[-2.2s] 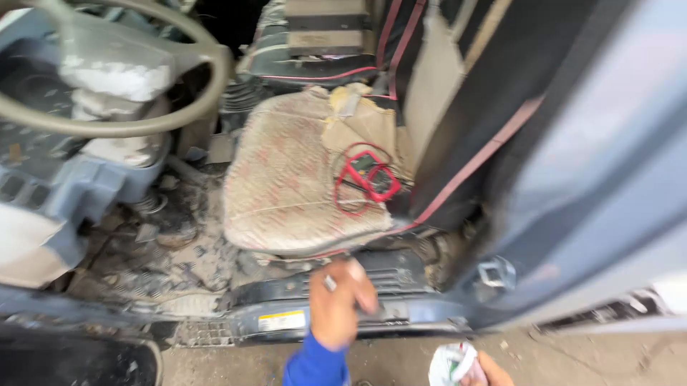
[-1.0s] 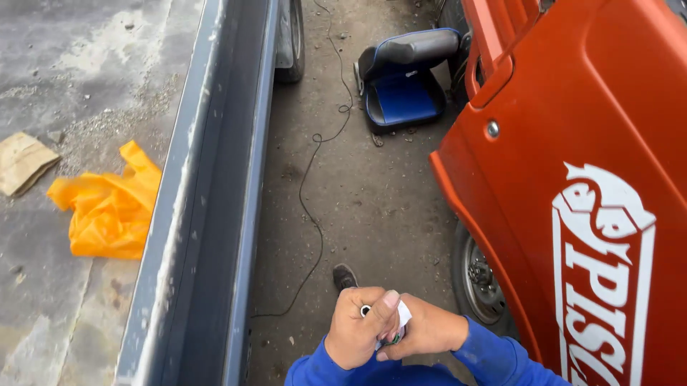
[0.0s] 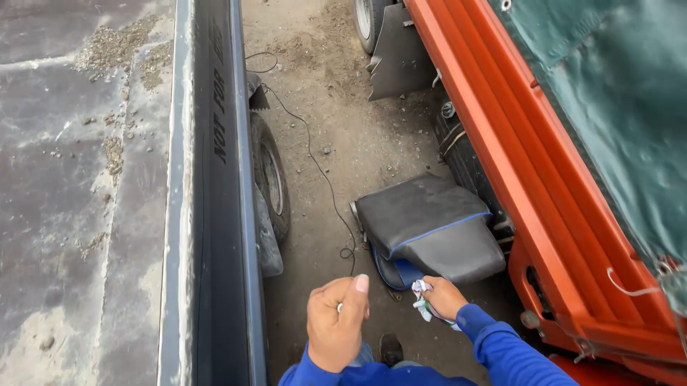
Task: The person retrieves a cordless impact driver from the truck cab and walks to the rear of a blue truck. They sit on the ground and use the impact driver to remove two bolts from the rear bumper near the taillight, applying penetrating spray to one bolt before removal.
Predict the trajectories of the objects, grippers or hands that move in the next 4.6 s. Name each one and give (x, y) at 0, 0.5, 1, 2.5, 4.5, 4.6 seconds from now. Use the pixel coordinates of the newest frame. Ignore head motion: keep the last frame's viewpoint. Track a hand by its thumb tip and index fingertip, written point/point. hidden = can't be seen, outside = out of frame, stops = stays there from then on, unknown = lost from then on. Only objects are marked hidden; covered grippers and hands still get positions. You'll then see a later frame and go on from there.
silver metal impact driver: (341, 311) (268, 4) outside outside hidden hidden
white striped rag: (425, 301) (384, 155) outside outside hidden hidden
left hand: (365, 277)/(358, 318) outside outside outside outside outside
right hand: (426, 294)/(427, 297) (395, 183)/(395, 191) (344, 14)/(343, 11) outside unknown

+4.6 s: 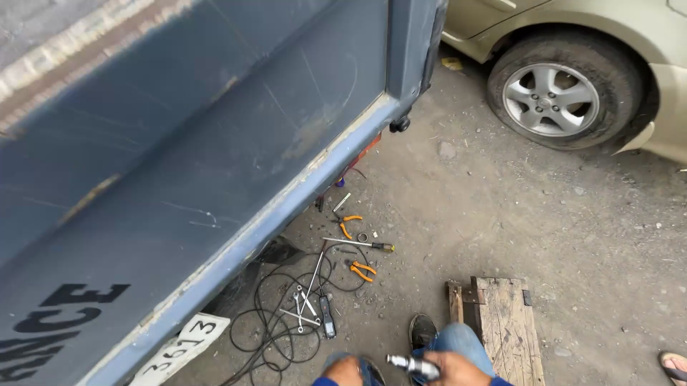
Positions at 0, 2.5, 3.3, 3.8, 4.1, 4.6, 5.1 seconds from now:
silver metal impact driver: hidden (417, 312) (393, 299) (390, 287) (385, 288) (368, 265) (358, 240)
long brown screwdriver bit: hidden (348, 248) (358, 273) (355, 263) (353, 264) (335, 231) (324, 206)
left hand: (347, 351)/(347, 345) (351, 248)/(349, 243) (367, 279)/(370, 278) (365, 275)/(354, 256) (344, 263)/(355, 264) (332, 227)/(340, 225) (325, 203)/(328, 197)

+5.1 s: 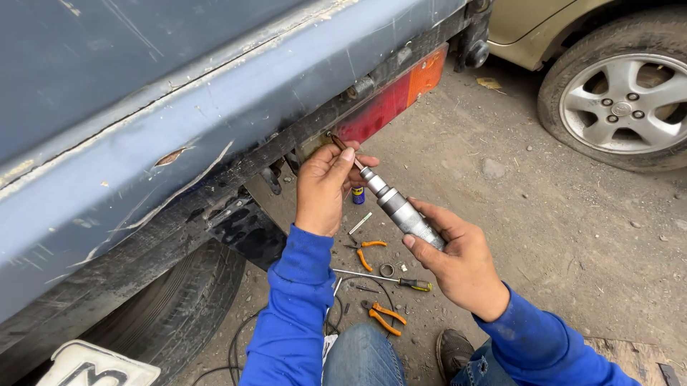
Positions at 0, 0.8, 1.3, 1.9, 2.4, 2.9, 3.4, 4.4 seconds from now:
silver metal impact driver: (405, 213) (400, 200) (401, 195) (405, 203) (412, 206) (405, 191) (409, 209) (417, 207)
left hand: (348, 151)/(355, 145) (327, 170)/(298, 170) (319, 166)/(288, 164) (319, 167)/(292, 164) (318, 166)/(289, 158) (320, 165)/(296, 159) (321, 165)/(294, 156) (321, 164)/(292, 155)
right hand: (405, 237)/(405, 201) (411, 236)/(406, 185) (419, 233)/(408, 190) (412, 239)/(406, 186) (420, 217)/(403, 200) (416, 219)/(414, 185) (406, 233)/(409, 210) (414, 207)/(404, 194)

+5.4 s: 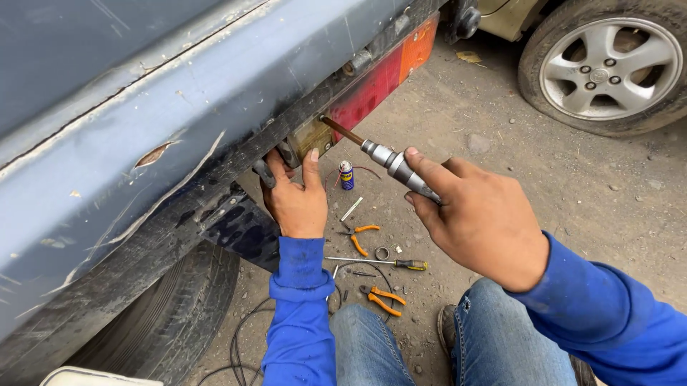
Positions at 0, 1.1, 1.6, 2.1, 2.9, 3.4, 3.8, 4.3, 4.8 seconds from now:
silver metal impact driver: (408, 174) (420, 189) (412, 180) (413, 185) (418, 183) (407, 193) (408, 187) (412, 179) (413, 180)
left hand: (315, 152)/(281, 145) (313, 151)/(278, 143) (315, 153)/(279, 146) (314, 152)/(277, 145) (316, 153)/(280, 148) (301, 142)/(271, 137) stops
right hand: (415, 200)/(414, 153) (440, 188)/(408, 175) (432, 206)/(417, 161) (432, 211)/(415, 183) (433, 218)/(422, 164) (411, 225)/(398, 168) (420, 226)/(403, 160) (421, 220)/(400, 157) (424, 213)/(407, 159)

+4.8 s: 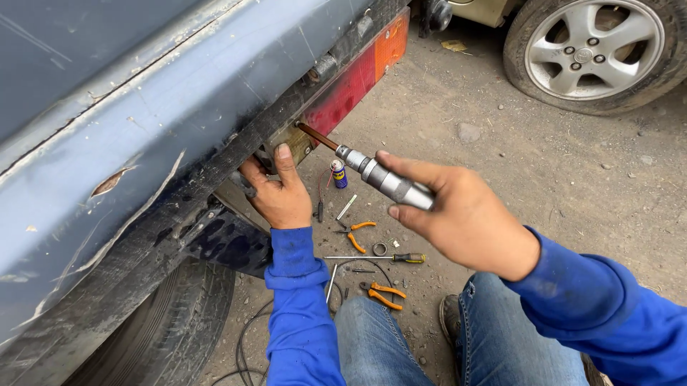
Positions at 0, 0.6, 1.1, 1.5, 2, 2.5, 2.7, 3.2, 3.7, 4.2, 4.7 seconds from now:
silver metal impact driver: (388, 180) (383, 186) (378, 189) (371, 181) (386, 184) (400, 187) (384, 184) (382, 182) (385, 179) (384, 205) (393, 202)
left hand: (280, 151)/(248, 147) (284, 149)/(255, 151) (282, 149)/(250, 145) (284, 147)/(250, 143) (282, 150)/(254, 151) (283, 151)/(245, 151) (283, 152)/(245, 150) (282, 149)/(252, 151) (342, 177)/(359, 164) (335, 163)/(352, 169) (333, 141)/(349, 140)
right hand: (400, 213)/(380, 160) (389, 215)/(376, 167) (388, 214)/(375, 167) (392, 216)/(372, 165) (394, 208)/(382, 161) (402, 192)/(389, 178) (394, 202)/(378, 175) (391, 205)/(379, 166) (400, 207)/(396, 182) (406, 242)/(387, 183) (406, 227)/(380, 186)

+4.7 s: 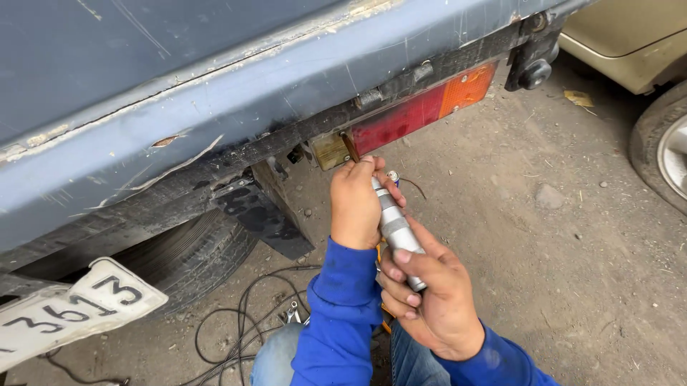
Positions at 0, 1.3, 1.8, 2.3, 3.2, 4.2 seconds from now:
silver metal impact driver: (396, 232) (402, 220) (391, 216) (389, 224) (413, 222) (394, 228)
long brown screwdriver bit: (351, 149) (352, 141) (354, 136) (355, 143) (359, 135) (362, 151)
left hand: (370, 156)/(385, 159) (368, 140)/(380, 155) (358, 144)/(370, 154) (376, 150)/(385, 144) (383, 155)/(393, 154) (357, 138)/(379, 147)
right hand: (391, 259)/(389, 212) (394, 259)/(393, 204) (402, 268)/(400, 189) (387, 264)/(397, 194) (404, 255)/(396, 219) (395, 242)/(391, 209)

